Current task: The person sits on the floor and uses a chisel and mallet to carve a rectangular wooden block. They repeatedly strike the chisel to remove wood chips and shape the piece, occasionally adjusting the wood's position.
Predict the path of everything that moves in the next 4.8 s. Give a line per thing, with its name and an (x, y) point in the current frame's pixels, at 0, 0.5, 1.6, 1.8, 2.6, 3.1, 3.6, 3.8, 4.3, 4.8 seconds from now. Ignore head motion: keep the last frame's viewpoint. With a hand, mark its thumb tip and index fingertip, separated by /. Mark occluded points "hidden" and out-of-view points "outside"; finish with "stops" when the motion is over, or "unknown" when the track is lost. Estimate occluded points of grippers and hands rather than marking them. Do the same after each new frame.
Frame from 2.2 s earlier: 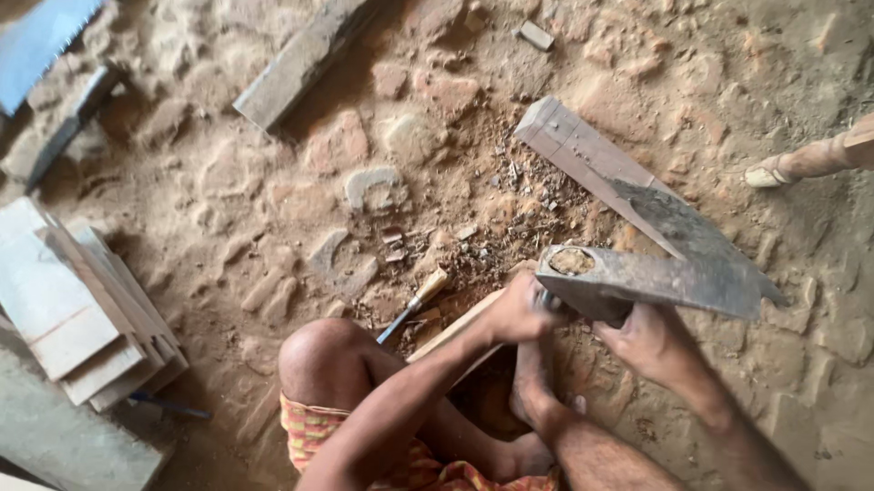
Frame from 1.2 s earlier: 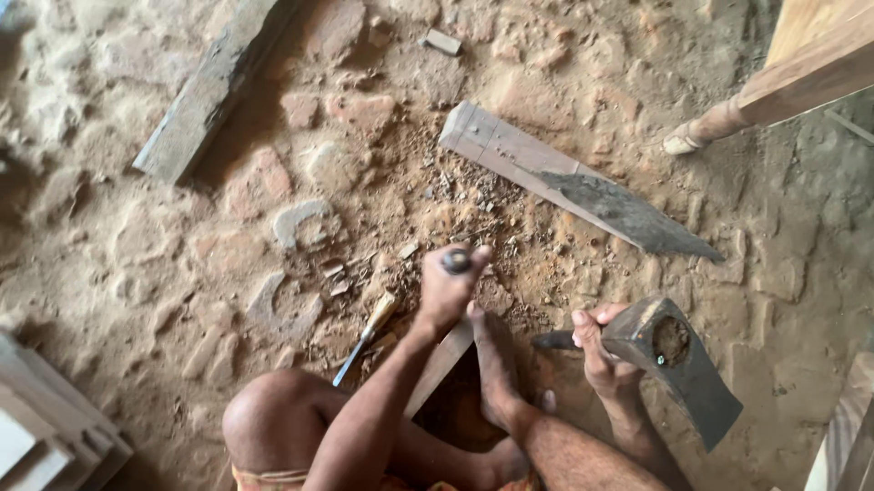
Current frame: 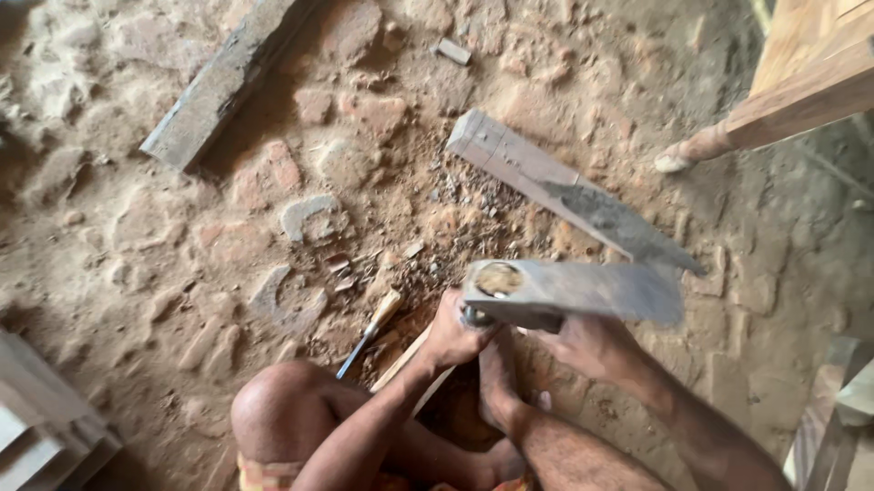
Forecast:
steel adze with dark handle: (553, 293) (545, 309) (647, 369) (622, 367) (651, 346) (671, 425) (674, 447) (707, 487) (666, 398) (566, 342)
wide chisel with red neck and grey handle: (475, 316) (454, 353) (319, 335) (329, 323) stops
narrow chisel with wooden handle: (370, 331) (370, 331) (370, 331) (370, 331) (370, 331) (389, 308) (430, 298) (450, 295) (484, 331) (478, 337)
pale wooden block with mortise: (410, 366) (410, 366) (410, 366) (450, 354) (456, 364) (441, 378) stops
left hand: (502, 300)/(497, 290) (487, 326)/(471, 332) (399, 294)/(381, 267) (427, 373)/(422, 309) (450, 389)/(432, 322) (395, 329)/(383, 339) (433, 325)/(433, 318) (472, 312)/(459, 307) (510, 342)/(495, 342) (497, 348)/(503, 325)
right hand: (537, 336)/(521, 309) (520, 326)/(514, 309) (565, 330)/(583, 335) (495, 308)/(485, 312) (478, 321)/(470, 318) (478, 318)/(473, 326) (477, 318)/(474, 340) (476, 322)/(470, 339) (553, 342)/(566, 325) (526, 351)/(524, 328)

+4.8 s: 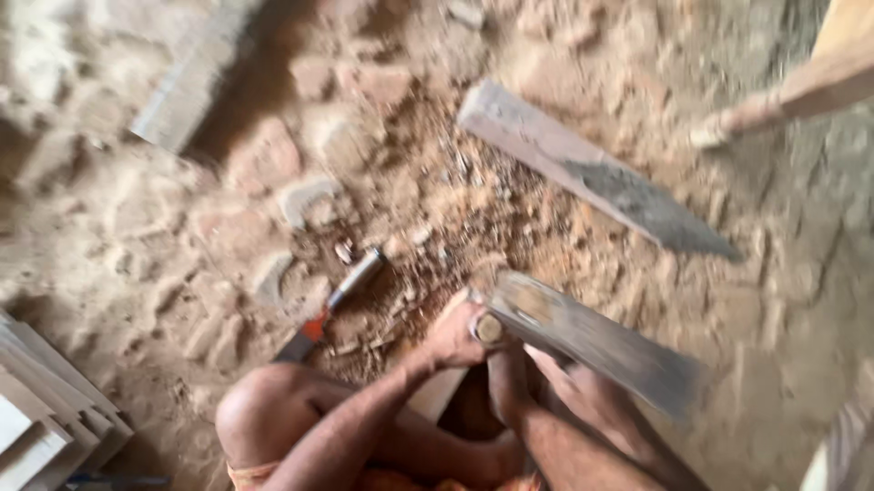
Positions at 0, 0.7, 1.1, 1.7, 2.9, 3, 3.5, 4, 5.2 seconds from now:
steel adze with dark handle: (580, 338) (638, 358) (639, 383) (659, 457) (642, 431) (540, 371) (576, 349) (648, 326) (649, 307)
narrow chisel with wooden handle: (486, 329) (500, 262) (465, 323) (424, 395) (478, 338) (478, 337) (478, 329) hidden hidden
left hand: (507, 339)/(514, 315) (528, 268)/(507, 291) (478, 327)/(483, 323) (462, 402)/(453, 395) (507, 354)/(494, 338) (493, 362)/(498, 344) (500, 339)/(501, 328) (541, 276)/(506, 285) (529, 291)/(523, 286)
right hand: (537, 347)/(535, 322) (565, 329)/(575, 331) (485, 316)/(485, 310) (486, 308)/(478, 313) (495, 323)/(491, 319) (513, 349)/(510, 337) (540, 347)/(534, 332) (575, 317)/(583, 313) (588, 288)/(602, 289)

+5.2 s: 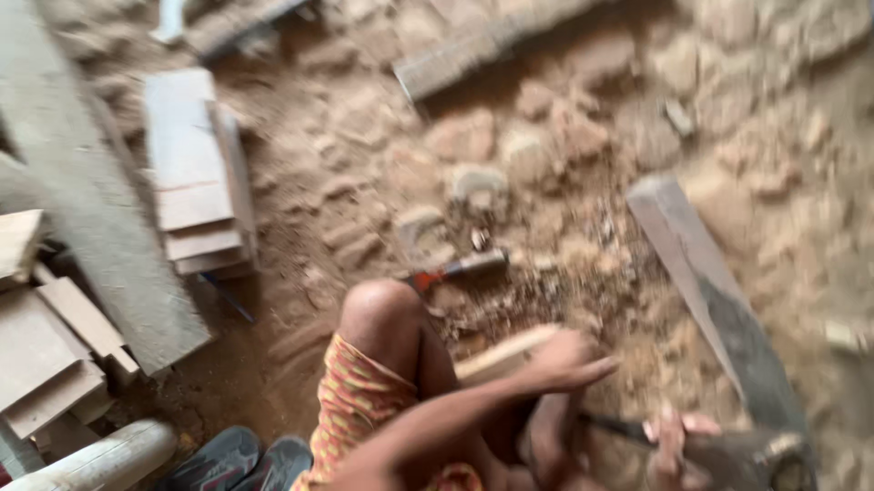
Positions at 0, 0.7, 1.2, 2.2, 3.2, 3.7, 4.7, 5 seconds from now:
steel adze with dark handle: (731, 457) outside outside outside outside outside outside outside
narrow chisel with wooden handle: hidden (531, 384) (530, 364) (575, 385) (596, 342) (511, 394) (572, 344) (558, 367)
left hand: (616, 371)/(607, 364) (558, 398)/(553, 388) (566, 386)/(544, 376) (597, 403)/(577, 393) (610, 359)/(589, 366) (546, 413)/(531, 403) (590, 382)/(582, 355) (580, 404)/(569, 388)
right hand: (674, 403)/(688, 412) (666, 420)/(680, 421) (569, 377)/(567, 360) (635, 450)/(657, 440) (630, 430)/(646, 431) (562, 380)/(572, 377) (532, 384)/(541, 366) (553, 377)/(555, 365)

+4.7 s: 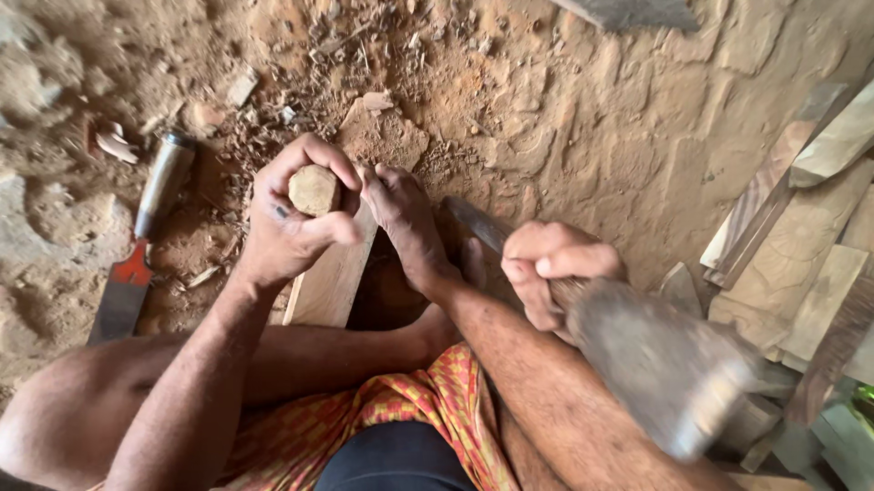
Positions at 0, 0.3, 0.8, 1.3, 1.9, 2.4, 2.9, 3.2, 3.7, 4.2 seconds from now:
steel adze with dark handle: (635, 341) (651, 369) (443, 250) (431, 236) (628, 256) (586, 321) (602, 359) (625, 400) (621, 406) (409, 248)
narrow chisel with wooden handle: (314, 191) (344, 214) hidden hidden (239, 175) (250, 166) (318, 212) (320, 217) (325, 225) hidden
left hand: (374, 222)/(347, 183) (400, 231)/(377, 221) (393, 251)/(379, 200) (375, 234)/(383, 207) (236, 129)/(253, 170) (114, 105)/(178, 110) (381, 217)/(347, 218) (386, 227)/(350, 226) (392, 235)/(356, 236) (350, 261)/(344, 248)
right hand: (374, 202)/(368, 174) (371, 199)/(370, 171) (424, 233)/(431, 228) (427, 233)/(429, 227) (366, 186)/(365, 198) (364, 199)/(358, 175) (365, 206)/(356, 174) (361, 211)/(350, 181) (359, 210)/(350, 181) (339, 174)/(337, 144)

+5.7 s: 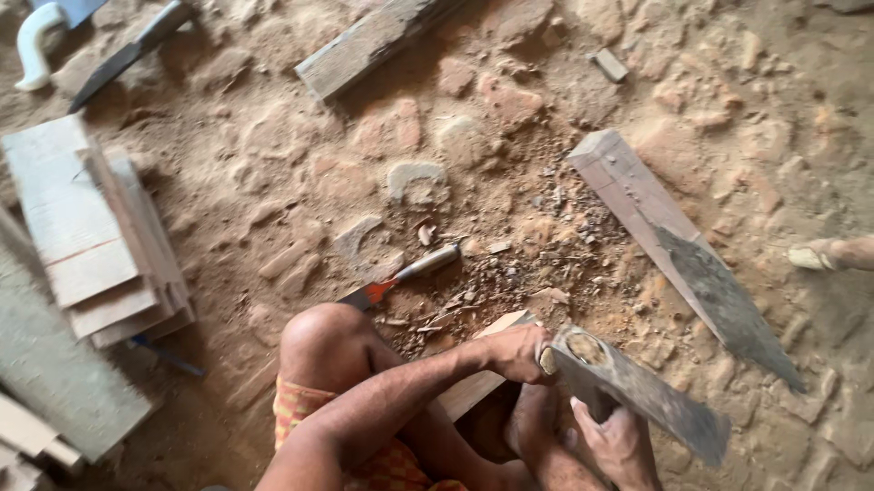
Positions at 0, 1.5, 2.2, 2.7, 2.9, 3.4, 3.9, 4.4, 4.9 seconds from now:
steel adze with dark handle: (621, 385) outside outside outside (762, 416) (784, 365) (705, 433) (778, 483) outside
narrow chisel with wooden handle: (546, 360) (540, 336) (535, 340) (548, 333) (550, 328) (566, 313) (544, 316) (524, 318) (530, 318)
left hand: (557, 373)/(561, 362) (573, 375)/(556, 365) (562, 366)/(543, 356) (576, 357)/(567, 347) (570, 347)/(559, 339) (585, 337)/(581, 327) (563, 322)/(550, 328) (550, 316)/(548, 322) (567, 350)/(546, 347)
right hand: (569, 398)/(586, 381) (648, 450)/(684, 466) (673, 454)/(712, 474) (707, 431)/(736, 444) (666, 389)/(666, 400) (699, 352)/(697, 364) (609, 409)/(633, 395) (674, 411)/(704, 425) (712, 465)/(744, 479)

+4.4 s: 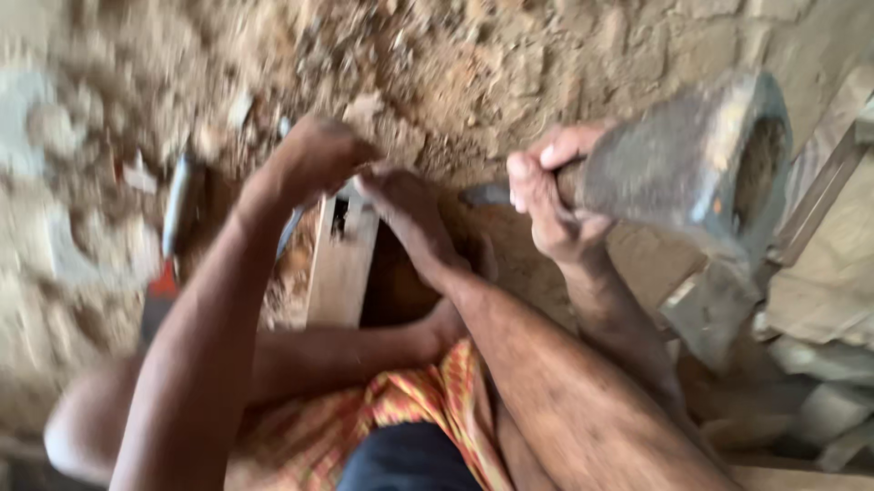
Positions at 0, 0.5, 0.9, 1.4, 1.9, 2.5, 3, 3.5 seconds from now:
steel adze with dark handle: (662, 170) (737, 235) (751, 180) (495, 180) (659, 280) (739, 179) (558, 200) (666, 207)
narrow chisel with wooden handle: (341, 150) (304, 178) (386, 143) (351, 292) (391, 156) (368, 159) (368, 122) (364, 159)
left hand: (365, 124)/(373, 130) (371, 182)/(351, 194) (416, 157)/(404, 153) (385, 236)/(381, 249) (409, 181)/(394, 140) (411, 166)/(382, 176) (391, 122)/(377, 136) (402, 164)/(386, 167)
right hand: (522, 162)/(558, 157) (588, 194)/(625, 190) (620, 163)/(644, 149) (424, 217)/(434, 171) (394, 199)/(387, 189) (401, 204)/(401, 166) (479, 233)/(477, 210) (507, 195)/(518, 178)

